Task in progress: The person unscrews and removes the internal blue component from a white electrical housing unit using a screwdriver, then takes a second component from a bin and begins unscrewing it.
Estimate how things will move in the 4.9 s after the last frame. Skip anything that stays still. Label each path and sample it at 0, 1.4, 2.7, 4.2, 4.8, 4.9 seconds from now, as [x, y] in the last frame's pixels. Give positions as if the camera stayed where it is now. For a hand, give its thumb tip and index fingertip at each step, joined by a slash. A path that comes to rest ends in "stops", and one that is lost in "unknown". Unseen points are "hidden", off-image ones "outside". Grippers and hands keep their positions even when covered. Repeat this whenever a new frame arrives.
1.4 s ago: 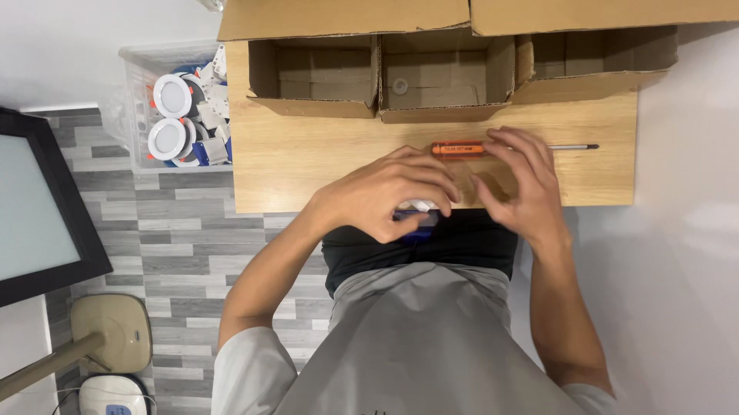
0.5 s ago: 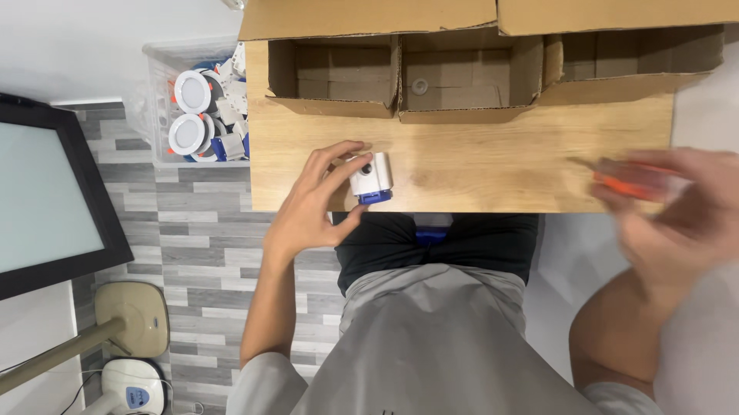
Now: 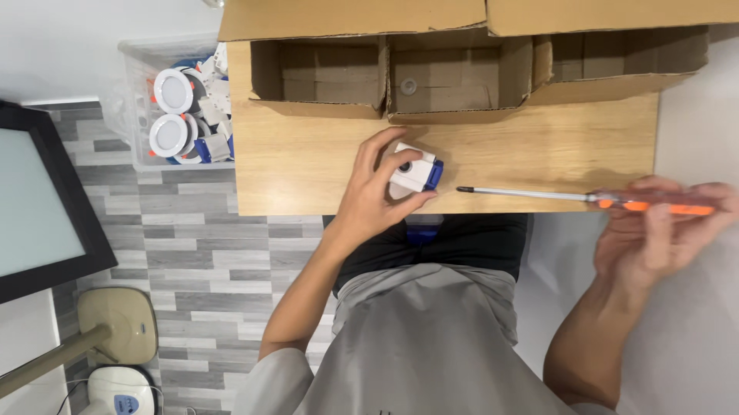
orange-handled screwdriver: [595, 198] [538, 207] [533, 210] stops
right hand: [658, 200]/[693, 195] [590, 209]/[591, 210] [585, 198]/[569, 206] [586, 207]/[568, 226] [601, 207]/[572, 202] [583, 205]/[566, 215]

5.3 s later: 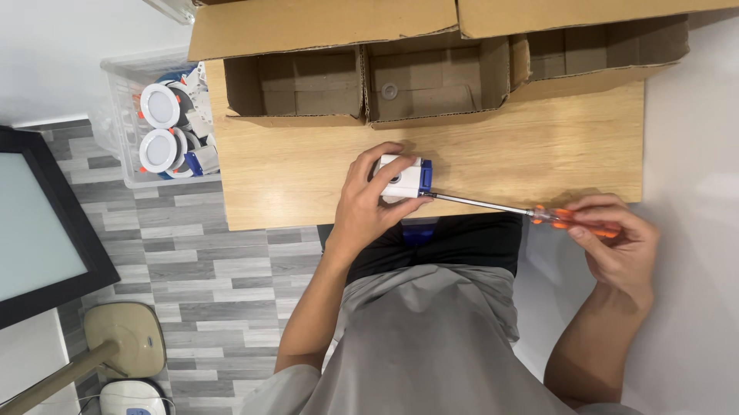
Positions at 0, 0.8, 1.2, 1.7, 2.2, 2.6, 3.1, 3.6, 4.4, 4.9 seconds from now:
white housing unit with blue insert: [404, 178] [404, 177] [404, 176] [404, 177] [405, 176] [406, 177] [406, 179] [406, 179] [408, 187] [410, 191]
orange-handled screwdriver: [528, 213] [526, 211] [524, 213] [527, 209] [527, 212] [535, 213] [538, 212] [546, 210] [551, 206] [540, 209]
small metal screw: hidden hidden hidden hidden [425, 194] [428, 193] hidden hidden [312, 83] [312, 83]
left hand: [432, 197]/[412, 160] [432, 197]/[412, 160] [432, 197]/[412, 160] [432, 198]/[413, 161] [432, 197]/[413, 160] [435, 199]/[410, 158] [423, 195]/[421, 188] [347, 113]/[332, 102] [434, 210]/[422, 178] [437, 210]/[430, 178]
right hand: [571, 230]/[580, 218] [566, 227]/[578, 218] [572, 210]/[565, 209] [562, 231]/[582, 210] [564, 230]/[574, 222] [572, 236]/[587, 243] [575, 236]/[591, 241] [583, 234]/[599, 239] [628, 212]/[619, 205] [610, 218]/[605, 210]

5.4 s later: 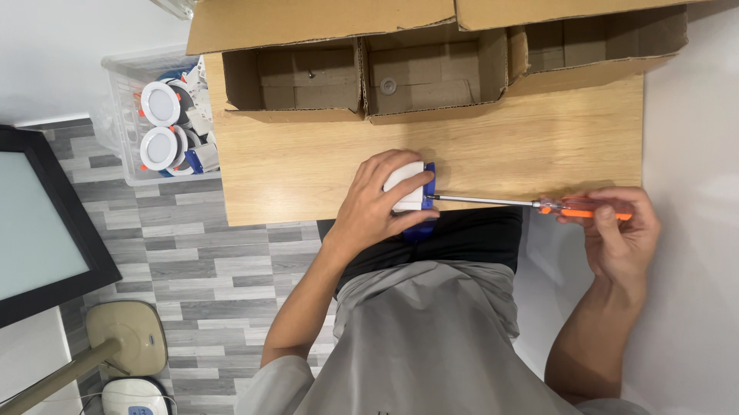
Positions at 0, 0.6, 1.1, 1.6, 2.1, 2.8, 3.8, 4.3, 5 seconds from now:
right hand: [601, 206]/[595, 198] [575, 221]/[586, 206] [584, 207]/[572, 191] [572, 226]/[585, 220] [573, 212]/[570, 207] [571, 210]/[565, 206] [576, 228]/[583, 217] [577, 211]/[570, 209] [575, 211]/[570, 210]

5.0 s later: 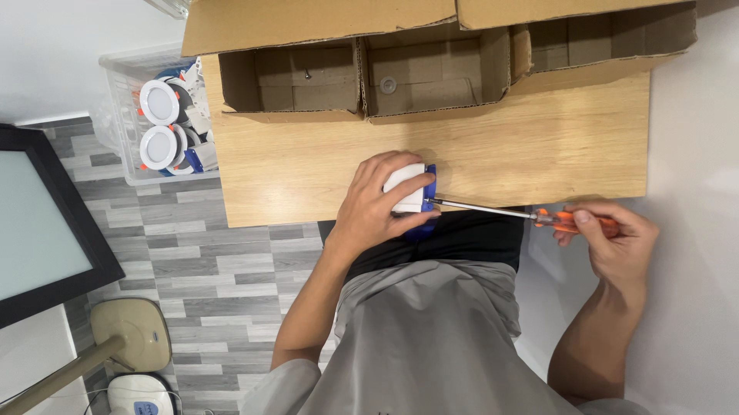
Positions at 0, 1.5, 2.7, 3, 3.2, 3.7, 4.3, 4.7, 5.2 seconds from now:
orange-handled screwdriver: [531, 216] [533, 214] [558, 208] [559, 205] [559, 198] [559, 213] [548, 212] [548, 213] [544, 217]
small metal screw: [427, 199] [427, 199] [312, 88] hidden hidden hidden hidden hidden hidden
left hand: [438, 209]/[430, 178] [424, 202]/[430, 180] [311, 91]/[299, 85] [393, 160]/[378, 144] [433, 214]/[417, 158] [438, 209]/[424, 169] [440, 210]/[424, 194] [437, 209]/[432, 189] [438, 209]/[436, 192]
right hand: [578, 212]/[573, 210] [578, 218]/[576, 211] [605, 229]/[618, 222] [599, 235]/[621, 218] [608, 224]/[619, 211] [628, 224]/[638, 209] [613, 224]/[624, 210] [615, 223]/[625, 210] [614, 218]/[609, 217]

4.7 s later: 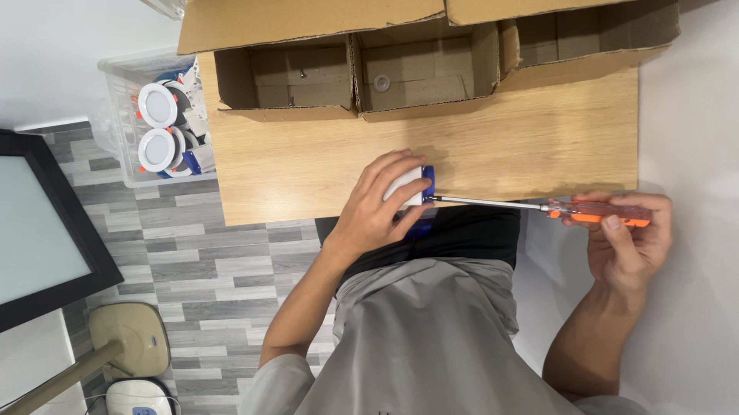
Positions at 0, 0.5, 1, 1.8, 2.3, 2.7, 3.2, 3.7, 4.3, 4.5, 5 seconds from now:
white housing unit with blue insert: [409, 186] [410, 187] [413, 188] [415, 192] [416, 199] stops
orange-handled screwdriver: [543, 207] [539, 211] [532, 215] stops
left hand: [432, 202]/[427, 182] [433, 202]/[430, 185] [428, 202]/[436, 185] [427, 203]/[436, 189] [434, 208]/[440, 194] [434, 211]/[439, 200] [434, 211]/[439, 200] [427, 209]/[435, 196] [427, 212]/[436, 200] stops
right hand: [609, 215]/[619, 203] [607, 211]/[602, 209] [581, 219]/[588, 215] [574, 221]/[574, 212] [582, 206]/[558, 221] [566, 234]/[585, 223] [573, 223]/[572, 217] [576, 217]/[562, 223] [581, 206]/[561, 220] [570, 216]/[568, 219] [589, 221]/[568, 207]

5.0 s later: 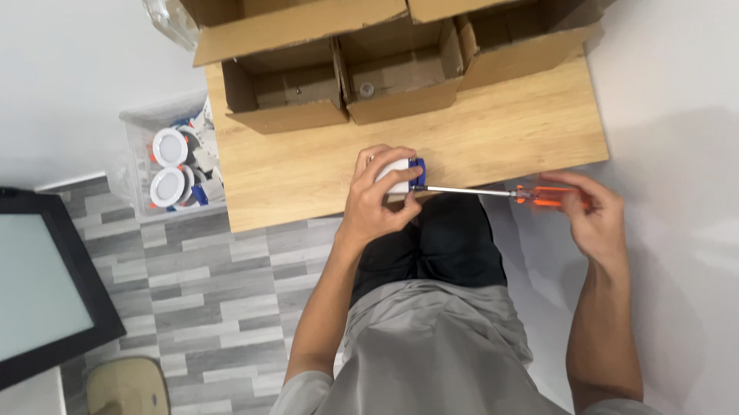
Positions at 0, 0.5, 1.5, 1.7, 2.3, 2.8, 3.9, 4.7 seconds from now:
orange-handled screwdriver: [512, 194] [513, 191] [511, 195] [514, 192] [526, 196] [532, 195] [535, 180] [524, 191]
small metal screw: hidden hidden hidden hidden [418, 188] [414, 186] [332, 82] [332, 82]
left hand: [410, 189]/[418, 174] [410, 188]/[418, 173] [411, 188]/[419, 176] [411, 186]/[418, 175] [414, 186]/[416, 175] [413, 181]/[410, 180] [425, 194]/[413, 154] [419, 190]/[408, 179]
right hand: [565, 186]/[545, 178] [547, 203]/[561, 189] [560, 175]/[543, 186] [558, 186]/[553, 183] [565, 211]/[576, 204] [572, 210]/[587, 206] [586, 189]/[593, 182] [578, 190]/[583, 178]

